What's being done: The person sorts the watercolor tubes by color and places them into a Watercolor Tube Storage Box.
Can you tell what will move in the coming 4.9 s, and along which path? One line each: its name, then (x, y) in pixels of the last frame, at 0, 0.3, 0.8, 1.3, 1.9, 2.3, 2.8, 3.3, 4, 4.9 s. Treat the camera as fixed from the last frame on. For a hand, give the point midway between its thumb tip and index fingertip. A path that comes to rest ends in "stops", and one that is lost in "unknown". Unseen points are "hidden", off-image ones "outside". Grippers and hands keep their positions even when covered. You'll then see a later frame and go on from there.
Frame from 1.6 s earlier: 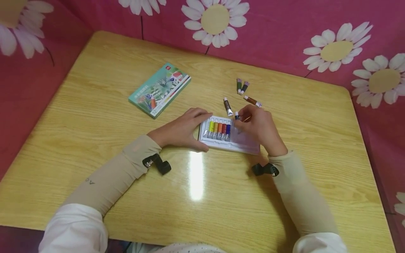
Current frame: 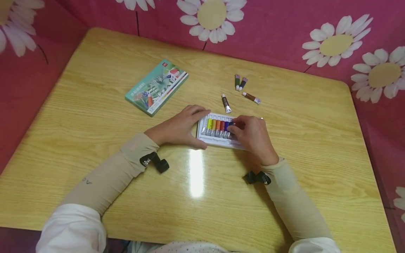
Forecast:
right hand: (231, 125) (231, 126) (234, 125) (234, 126) (237, 123) (240, 121) (242, 114) (243, 103) (244, 86) (235, 87)

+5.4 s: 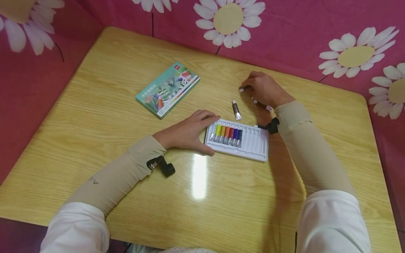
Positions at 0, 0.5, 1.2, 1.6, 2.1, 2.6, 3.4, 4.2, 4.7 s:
green paint tube: (246, 89) (245, 87) (246, 87) (250, 84) (256, 94) (256, 103) (249, 126) (245, 135) (244, 136)
right hand: (245, 91) (244, 88) (242, 90) (244, 88) (251, 94) (254, 100) (249, 122) (247, 132) (245, 133)

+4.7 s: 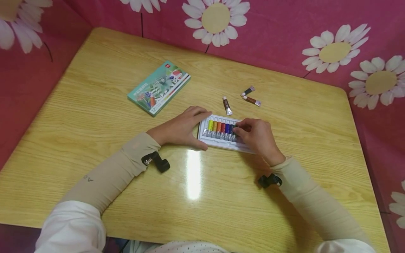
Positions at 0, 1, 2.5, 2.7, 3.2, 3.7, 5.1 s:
right hand: (236, 128) (240, 125) (256, 103) (256, 101) (251, 94) (247, 94) (242, 95)

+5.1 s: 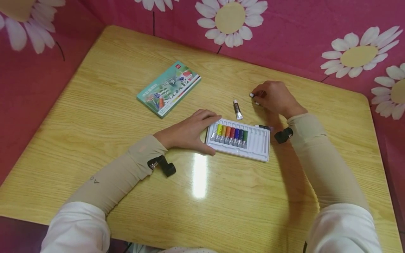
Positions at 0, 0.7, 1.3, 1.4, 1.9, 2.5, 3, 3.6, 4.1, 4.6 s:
dark green paint tube: (256, 94) (259, 95) (260, 109) (258, 113) (252, 125) (251, 133) (250, 137) stops
right hand: (253, 98) (255, 100) (255, 111) (254, 114) (252, 121) (252, 128) (252, 132) (250, 133) (254, 131) (258, 130)

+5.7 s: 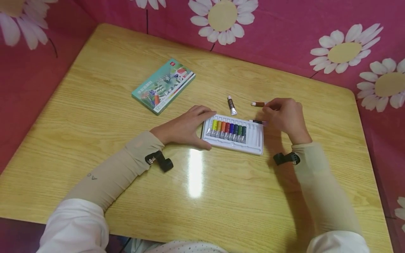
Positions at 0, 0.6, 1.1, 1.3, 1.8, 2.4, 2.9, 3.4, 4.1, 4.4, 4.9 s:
reddish brown paint tube: (260, 104) (259, 104) (259, 101) (259, 102) (260, 103) (257, 110) (251, 123) (248, 130) stops
right hand: (264, 109) (258, 106) (256, 103) (256, 104) (255, 105) (253, 107) (250, 119) (249, 127) (248, 130) (249, 129) (251, 123)

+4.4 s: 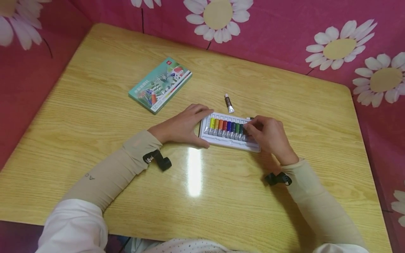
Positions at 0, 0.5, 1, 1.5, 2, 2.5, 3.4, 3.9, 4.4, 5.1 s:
dark brown paint tube: (228, 103) (228, 103) (228, 103) (228, 103) (229, 102) (233, 102) (242, 111) (248, 120) (249, 128) (250, 131)
right hand: (246, 127) (248, 121) (243, 110) (233, 102) (227, 101) (231, 101) (238, 109) (247, 117) (249, 125) (251, 128)

